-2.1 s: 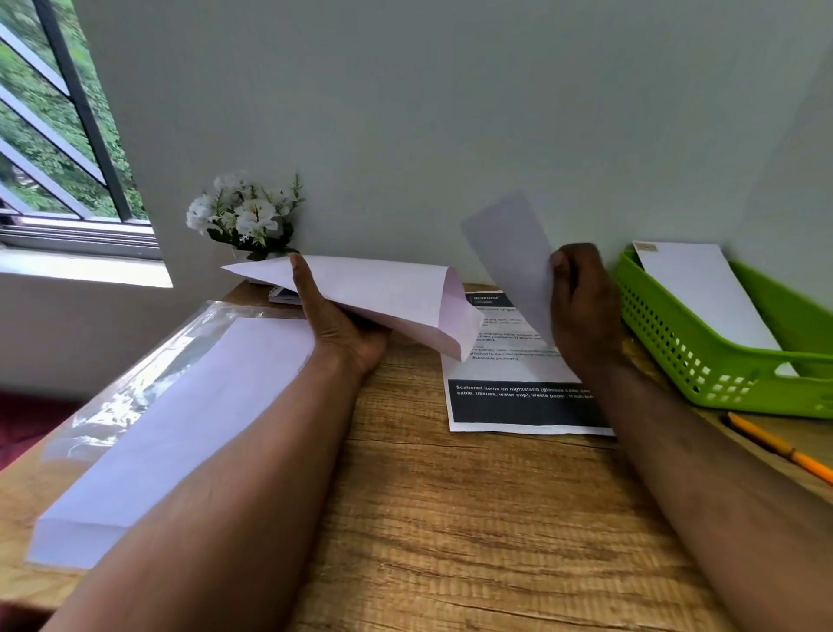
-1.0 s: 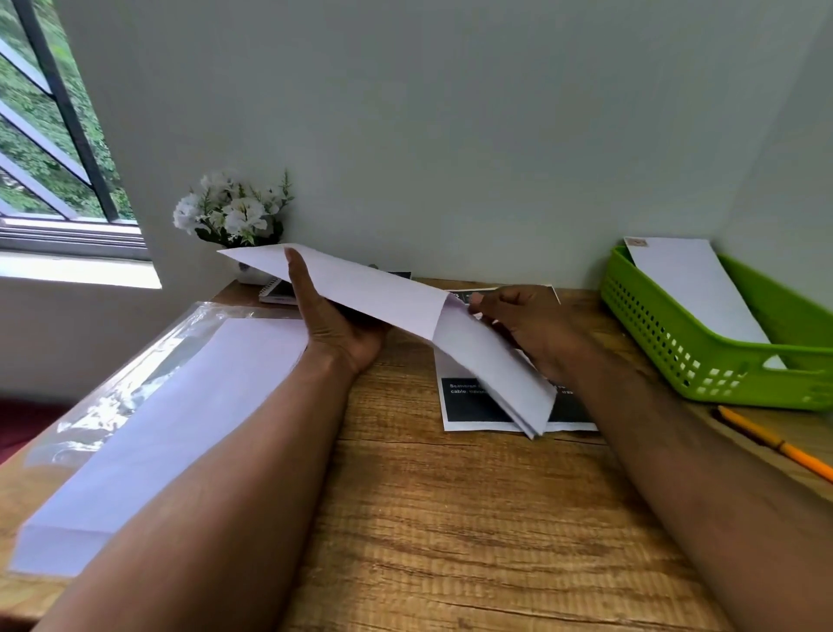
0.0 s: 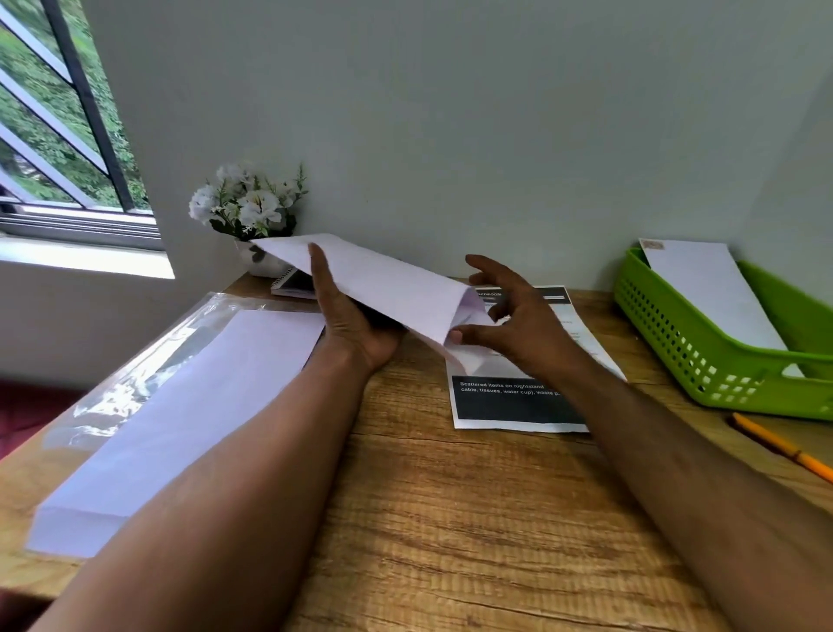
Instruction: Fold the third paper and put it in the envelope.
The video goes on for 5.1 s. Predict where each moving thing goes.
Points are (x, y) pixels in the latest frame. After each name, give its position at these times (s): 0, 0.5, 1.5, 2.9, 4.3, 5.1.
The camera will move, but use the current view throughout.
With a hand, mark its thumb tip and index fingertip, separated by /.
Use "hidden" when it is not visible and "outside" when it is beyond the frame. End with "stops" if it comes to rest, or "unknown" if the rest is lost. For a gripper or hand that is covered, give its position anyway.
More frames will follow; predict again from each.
long white envelope: (384, 284) (474, 294) (507, 343) (508, 342) (524, 312) (513, 367)
left hand: (325, 244)/(387, 248) (434, 245)/(471, 279) (494, 404)/(502, 398) (528, 402)/(526, 392) (400, 277)/(392, 252) (489, 357)/(482, 325)
right hand: (450, 327)/(465, 254) (483, 369)/(462, 322) (497, 414)/(513, 402) (550, 416)/(545, 403) (603, 291)/(639, 258) (536, 367)/(537, 351)

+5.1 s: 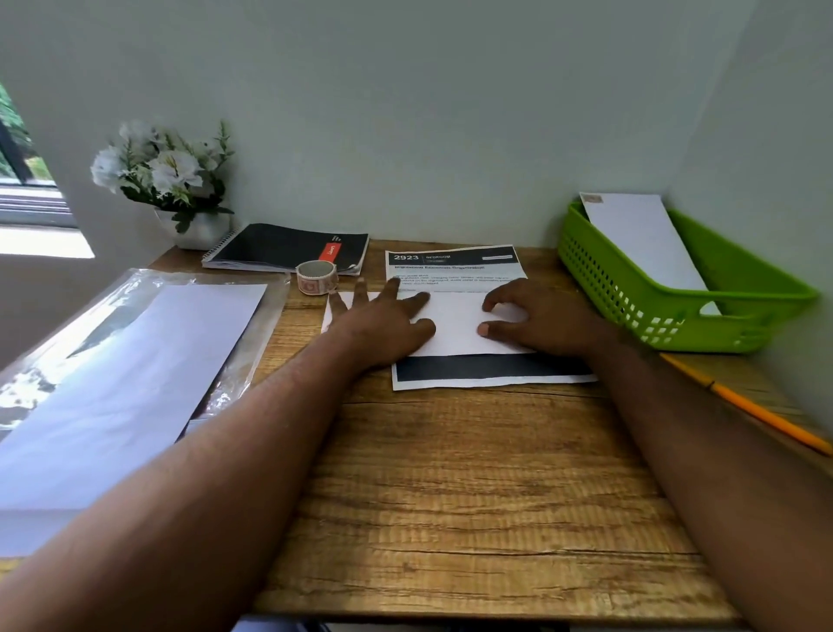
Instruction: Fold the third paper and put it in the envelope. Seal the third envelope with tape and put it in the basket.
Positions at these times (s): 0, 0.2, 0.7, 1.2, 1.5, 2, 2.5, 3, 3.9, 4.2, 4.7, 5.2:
long white envelope: (445, 322) (437, 318) (437, 319) (437, 321) (429, 324) (432, 319) (432, 319) (432, 319) (444, 322) (424, 330) (420, 334) (416, 339)
roll of stamp-patterned tape: (316, 278) (316, 278) (316, 278) (316, 278) (304, 277) (418, 261) (448, 274) (358, 248) (333, 274) stops
small orange stamp sticker: hidden hidden hidden hidden hidden hidden (466, 273) (469, 265) (485, 275) (517, 283) (516, 305) (512, 309)
left hand: (434, 317)/(427, 286) (445, 319)/(436, 289) (448, 325)/(430, 288) (453, 319)/(453, 293) (373, 276)/(374, 255) (425, 269)/(423, 273) (459, 293)/(453, 284) (369, 250)/(372, 256) (460, 314)/(472, 287) (482, 327)/(477, 313) (505, 331)/(483, 327) (501, 330)/(505, 291)
right hand: (480, 324)/(482, 308) (454, 324)/(452, 292) (453, 329)/(467, 285) (453, 327)/(466, 286) (462, 315)/(466, 290) (474, 275)/(464, 258) (467, 271)/(465, 254) (475, 259)/(471, 252) (487, 271)/(484, 266) (516, 281)/(513, 277) (512, 301)/(511, 299) (507, 301)/(505, 300)

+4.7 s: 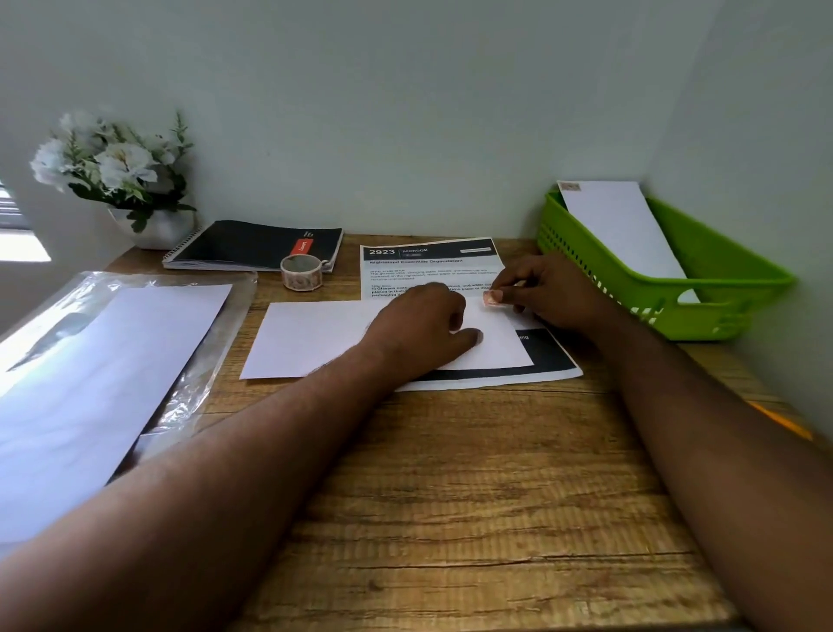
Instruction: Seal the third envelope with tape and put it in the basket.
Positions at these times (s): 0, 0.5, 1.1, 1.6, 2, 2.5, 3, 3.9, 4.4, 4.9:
left hand: (481, 326)/(459, 322) (478, 325)/(481, 285) (476, 324)/(484, 287) (474, 324)/(486, 295) (475, 324)/(486, 297) (474, 324)/(486, 297) (475, 325)/(478, 298) (476, 327)/(474, 299) (474, 326)/(468, 293) (476, 326)/(455, 256)
right hand: (489, 295)/(488, 292) (484, 295)/(482, 294) (485, 300)/(485, 295) (479, 297)/(482, 294) (481, 297)/(484, 295) (483, 296)/(484, 294) (487, 300)/(495, 298) (479, 283)/(495, 294) (487, 301)/(489, 297) (473, 306)/(477, 294)

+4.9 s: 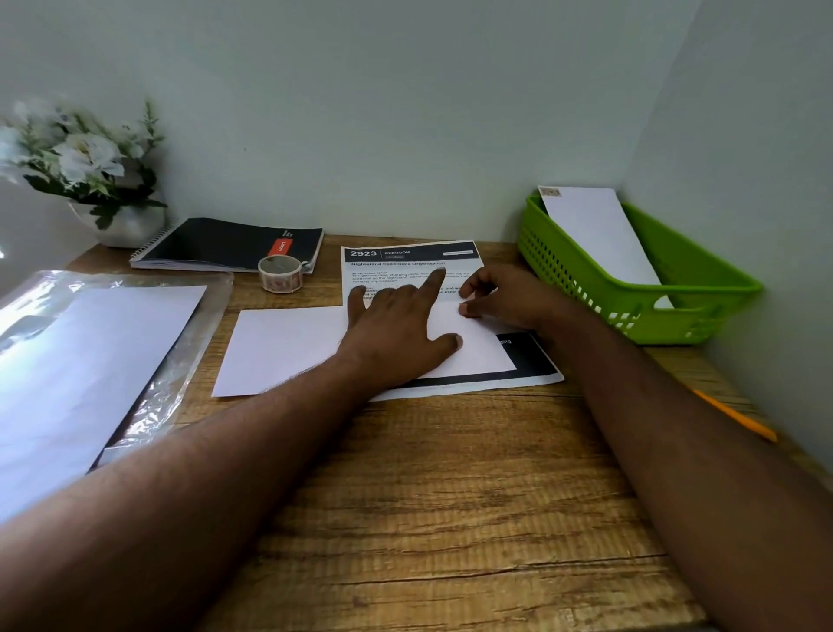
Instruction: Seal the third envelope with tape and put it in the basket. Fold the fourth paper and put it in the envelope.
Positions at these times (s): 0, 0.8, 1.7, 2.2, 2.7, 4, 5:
long white envelope: (349, 345) (354, 333) (523, 116) (635, 163) (626, 232) (607, 237) (607, 237)
printed sheet with black bands: (427, 285) (427, 285) (427, 285) (427, 285) (427, 285) (410, 353) (416, 363)
small orange stamp sticker: (470, 297) (470, 275) outside (596, 54) (573, 185) (559, 186) (559, 186)
left hand: (459, 330)/(439, 259) (409, 269)/(400, 251) (460, 71)/(472, 55) (593, 148)/(618, 125) (613, 207)/(622, 207) (395, 275)/(387, 276) (405, 293)/(391, 258)
right hand: (457, 309)/(460, 297) (463, 291)/(451, 254) (587, 168)/(646, 104) (683, 230)/(706, 180) (688, 247)/(687, 218) (418, 337)/(438, 340) (430, 299)/(436, 258)

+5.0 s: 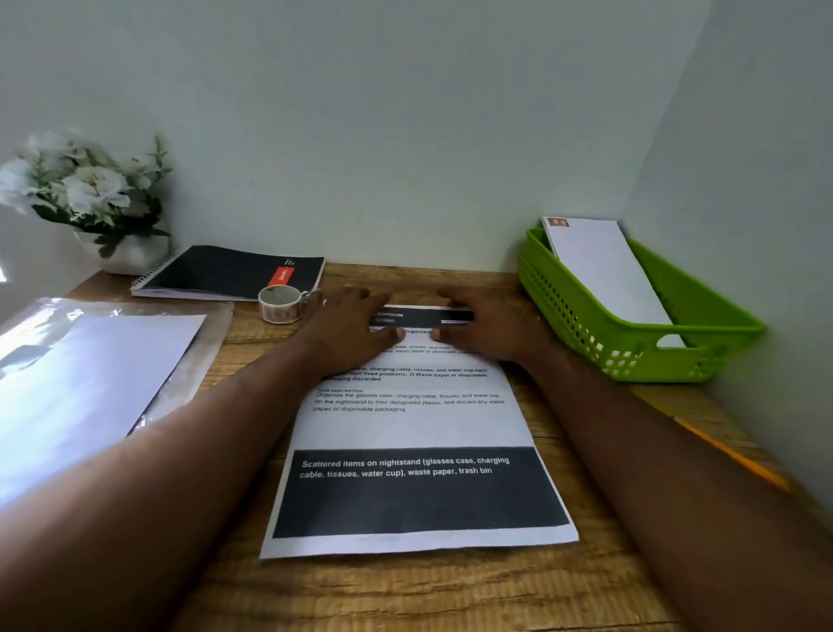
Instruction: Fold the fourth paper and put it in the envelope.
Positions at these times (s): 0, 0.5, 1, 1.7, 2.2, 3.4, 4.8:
printed sheet with black bands: (414, 397) (424, 355) (410, 375) (419, 385) (418, 389) (424, 348) (415, 356)
left hand: (404, 326)/(391, 290) (370, 287)/(384, 279) (392, 320)/(404, 311) (341, 311)/(345, 307) (396, 321)/(386, 322) (407, 324)/(411, 324) (395, 319)/(377, 309)
right hand: (429, 332)/(436, 290) (450, 295)/(445, 288) (425, 325)/(414, 317) (483, 313)/(490, 325) (429, 331)/(426, 305) (428, 335)/(432, 328) (427, 335)/(431, 314)

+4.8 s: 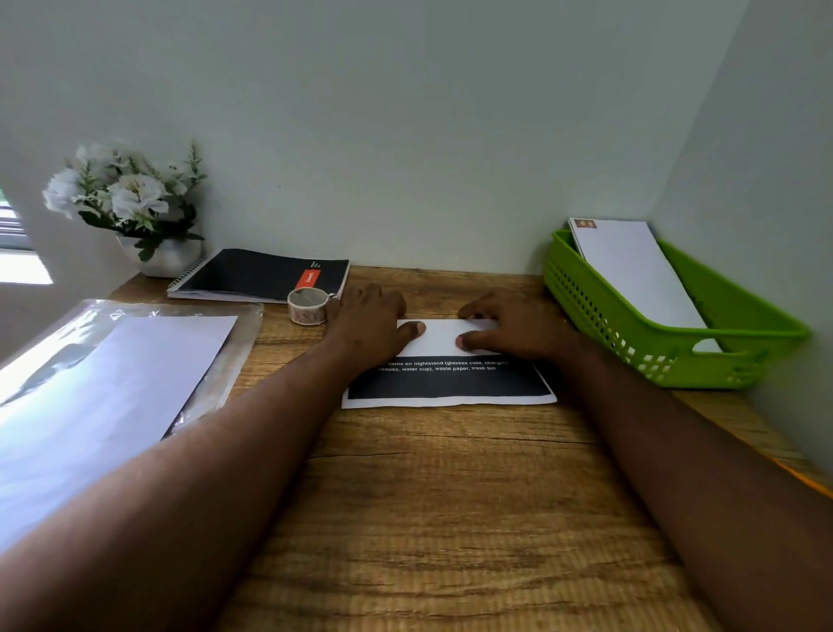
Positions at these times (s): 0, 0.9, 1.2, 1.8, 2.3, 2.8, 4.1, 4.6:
printed sheet with black bands: (445, 358) (457, 321) (448, 335) (441, 333) (450, 334) (439, 335) (438, 335) (444, 346)
left hand: (420, 321)/(402, 311) (429, 298)/(424, 294) (437, 317)/(437, 304) (436, 331)/(433, 306) (436, 331)/(445, 307) (425, 330)/(423, 305) (422, 325)/(405, 313) (435, 333)/(419, 320)
right hand: (453, 338)/(456, 317) (478, 309)/(480, 304) (458, 347)/(464, 336) (436, 322)/(442, 318) (511, 312)/(521, 315) (445, 326)/(454, 303) (433, 342)/(446, 305) (442, 354)/(469, 328)

